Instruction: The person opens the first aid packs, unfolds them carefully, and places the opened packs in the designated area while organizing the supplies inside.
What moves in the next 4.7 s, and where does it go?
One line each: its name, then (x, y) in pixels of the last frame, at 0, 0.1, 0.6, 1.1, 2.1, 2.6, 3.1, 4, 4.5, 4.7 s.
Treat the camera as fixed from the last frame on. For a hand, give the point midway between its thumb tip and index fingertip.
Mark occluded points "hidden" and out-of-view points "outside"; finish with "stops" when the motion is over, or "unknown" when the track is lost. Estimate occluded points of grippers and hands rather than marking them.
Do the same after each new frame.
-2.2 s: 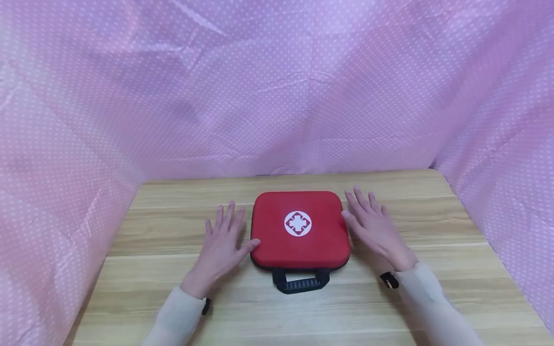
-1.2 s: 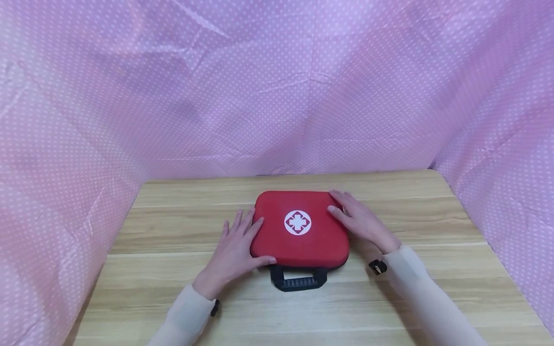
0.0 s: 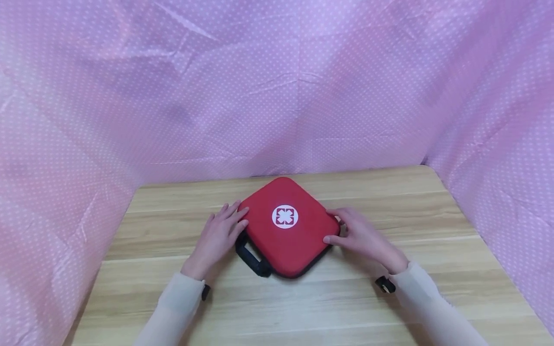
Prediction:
left hand: (244, 218) (245, 216) (250, 210) (279, 231) (291, 244) unknown
right hand: (325, 228) (324, 230) (322, 237) (330, 233) (332, 237) (334, 237) (336, 239) (323, 261) (327, 257) (334, 248)

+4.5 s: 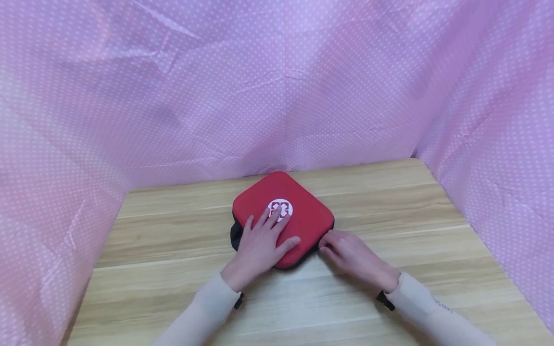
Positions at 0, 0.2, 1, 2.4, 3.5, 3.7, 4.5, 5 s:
left hand: (292, 230) (286, 234) (273, 252) (279, 243) (277, 255) (273, 253) (277, 249) (285, 247)
right hand: (320, 254) (327, 244) (330, 231) (323, 255) (332, 231) (333, 229) (326, 244) (315, 257)

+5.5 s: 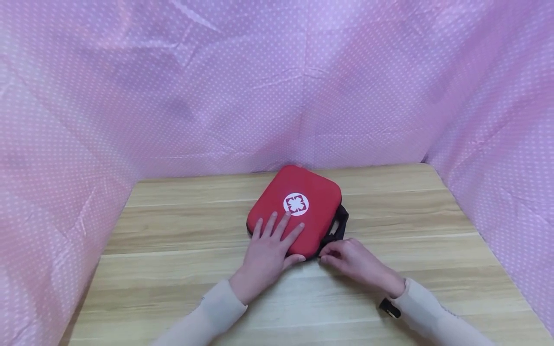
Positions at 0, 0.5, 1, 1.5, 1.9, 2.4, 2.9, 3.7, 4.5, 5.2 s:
red first aid case: (295, 212) (291, 217) (287, 223) (286, 224) (286, 224) (288, 221) (287, 218) (277, 220) (275, 216) (275, 214)
left hand: (301, 245) (292, 252) (291, 268) (282, 245) (282, 242) (288, 237) (292, 234) (277, 245) (280, 239) (281, 237)
right hand: (320, 263) (332, 253) (339, 233) (341, 235) (339, 254) (312, 272) (306, 274) (320, 259) (309, 268) (296, 265)

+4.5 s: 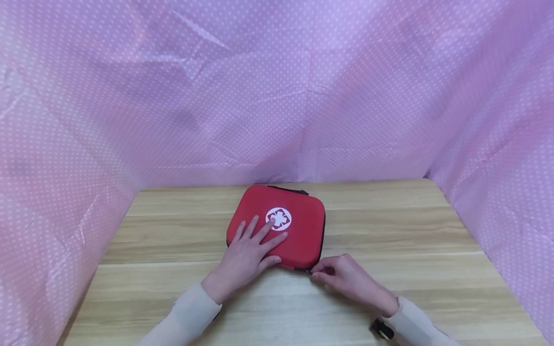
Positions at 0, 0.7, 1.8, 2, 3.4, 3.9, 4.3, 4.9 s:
red first aid case: (276, 227) (277, 225) (280, 229) (280, 230) (292, 231) stops
left hand: (281, 251) (282, 248) (264, 241) (248, 241) (268, 212) (269, 213) (296, 243) (315, 263)
right hand: (310, 282) (297, 278) (321, 214) (317, 214) (329, 266) (331, 263) (344, 233) (345, 217)

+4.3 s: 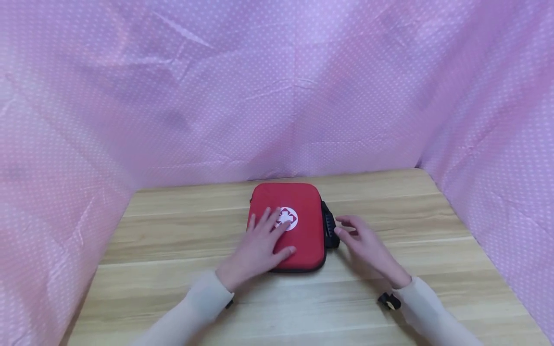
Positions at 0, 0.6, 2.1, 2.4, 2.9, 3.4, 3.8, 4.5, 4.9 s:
red first aid case: (286, 227) (286, 227) (284, 219) (279, 220) (265, 223) (257, 224) (255, 222) (266, 223) (272, 226)
left hand: (289, 237) (308, 256) (272, 233) (254, 231) (215, 230) (188, 235) (176, 231) (176, 233) (184, 249)
right hand: (336, 226) (337, 210) (321, 217) (321, 218) (321, 219) (322, 218) (324, 218) (338, 217) (344, 218)

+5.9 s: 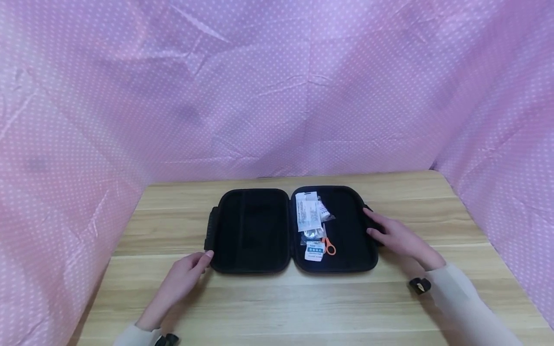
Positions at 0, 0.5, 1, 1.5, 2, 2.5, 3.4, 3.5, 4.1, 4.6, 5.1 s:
flat white printed packet: (308, 211) (308, 211) (308, 211) (308, 211) (308, 211) (308, 212) (310, 213) (312, 213) (336, 215) (353, 221) (364, 228)
left hand: (207, 256) (205, 246) (252, 231) unknown
right hand: (365, 220) (370, 222) (368, 221) (357, 208) (329, 206) (317, 202) (312, 204) (315, 202) (342, 204) (360, 210) (371, 216)

